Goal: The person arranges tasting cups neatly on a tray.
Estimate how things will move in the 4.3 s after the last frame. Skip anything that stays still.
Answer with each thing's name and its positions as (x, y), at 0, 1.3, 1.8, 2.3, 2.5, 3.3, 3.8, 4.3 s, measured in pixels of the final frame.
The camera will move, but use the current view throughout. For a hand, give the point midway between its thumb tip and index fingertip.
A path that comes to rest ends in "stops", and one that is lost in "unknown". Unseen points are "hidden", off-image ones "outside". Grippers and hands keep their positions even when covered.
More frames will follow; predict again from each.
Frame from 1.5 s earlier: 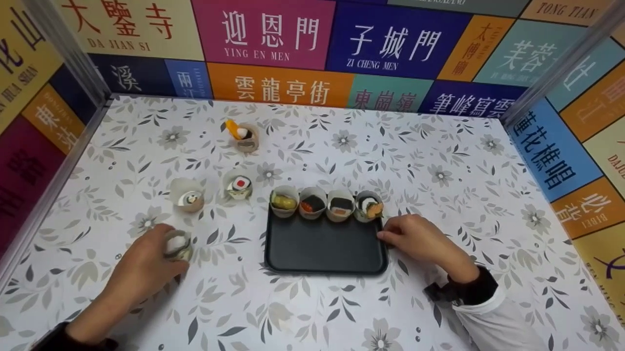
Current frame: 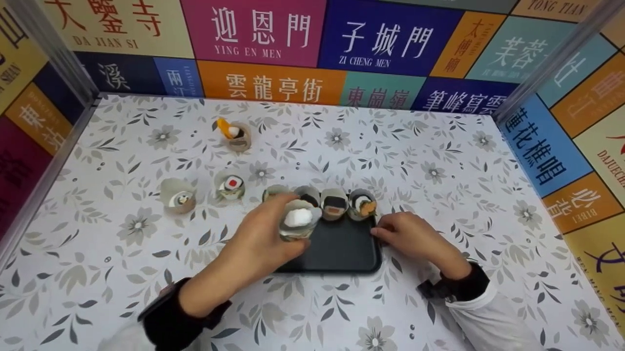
paper cup with white rice sushi: (299, 219) (372, 240) (377, 246) (375, 246) (372, 245) (367, 245) stops
left hand: (310, 216) (373, 238) (376, 240) (374, 237) (368, 233) (285, 228) (240, 211) (198, 186)

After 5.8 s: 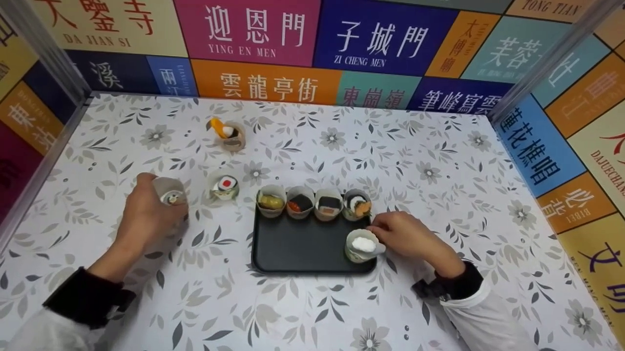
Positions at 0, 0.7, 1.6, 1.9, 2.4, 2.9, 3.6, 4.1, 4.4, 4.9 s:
paper cup with multicolor-center sushi roll: (171, 195) (209, 199) (301, 229) (325, 236) (330, 236) stops
left hand: (179, 189) (221, 196) (311, 226) (334, 229) (337, 228) (336, 231) (336, 231) (316, 231) (268, 215) (233, 182)

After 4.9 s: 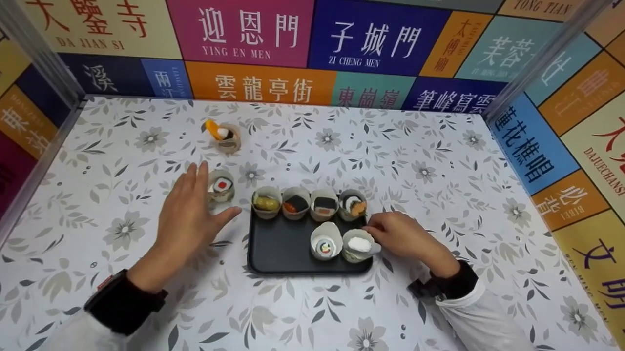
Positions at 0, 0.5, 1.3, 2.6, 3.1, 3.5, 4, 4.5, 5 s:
paper cup with red-center sushi roll: (221, 186) (221, 184) (222, 184) (236, 204) (272, 218) (289, 231) (296, 238) (298, 240) (298, 243)
left hand: (228, 183) (226, 175) (228, 182) (249, 199) (283, 213) (296, 227) (300, 234) stops

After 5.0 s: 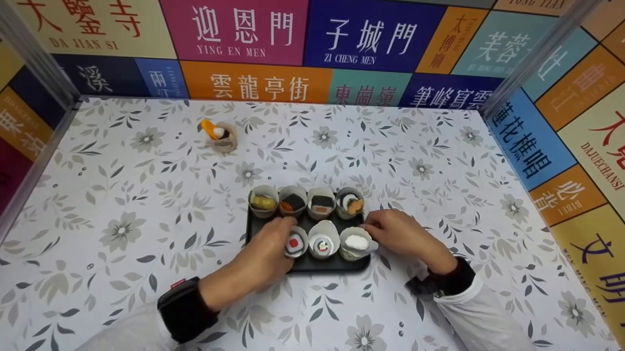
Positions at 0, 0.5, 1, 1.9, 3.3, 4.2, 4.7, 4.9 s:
left hand: (298, 235) (298, 238) (286, 227) (230, 147) (225, 126) (226, 131) stops

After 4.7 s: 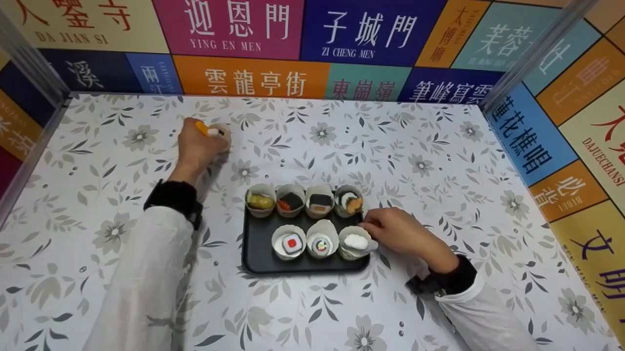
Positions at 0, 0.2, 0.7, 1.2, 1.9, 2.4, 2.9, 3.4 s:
paper cup with orange-topped sushi: (217, 134) (216, 133) (214, 133) (208, 130) (199, 141) (208, 165) (226, 201) (244, 230)
left hand: (220, 130) (219, 130) (215, 128) (213, 127) (206, 136) (217, 161) (234, 198) (252, 225)

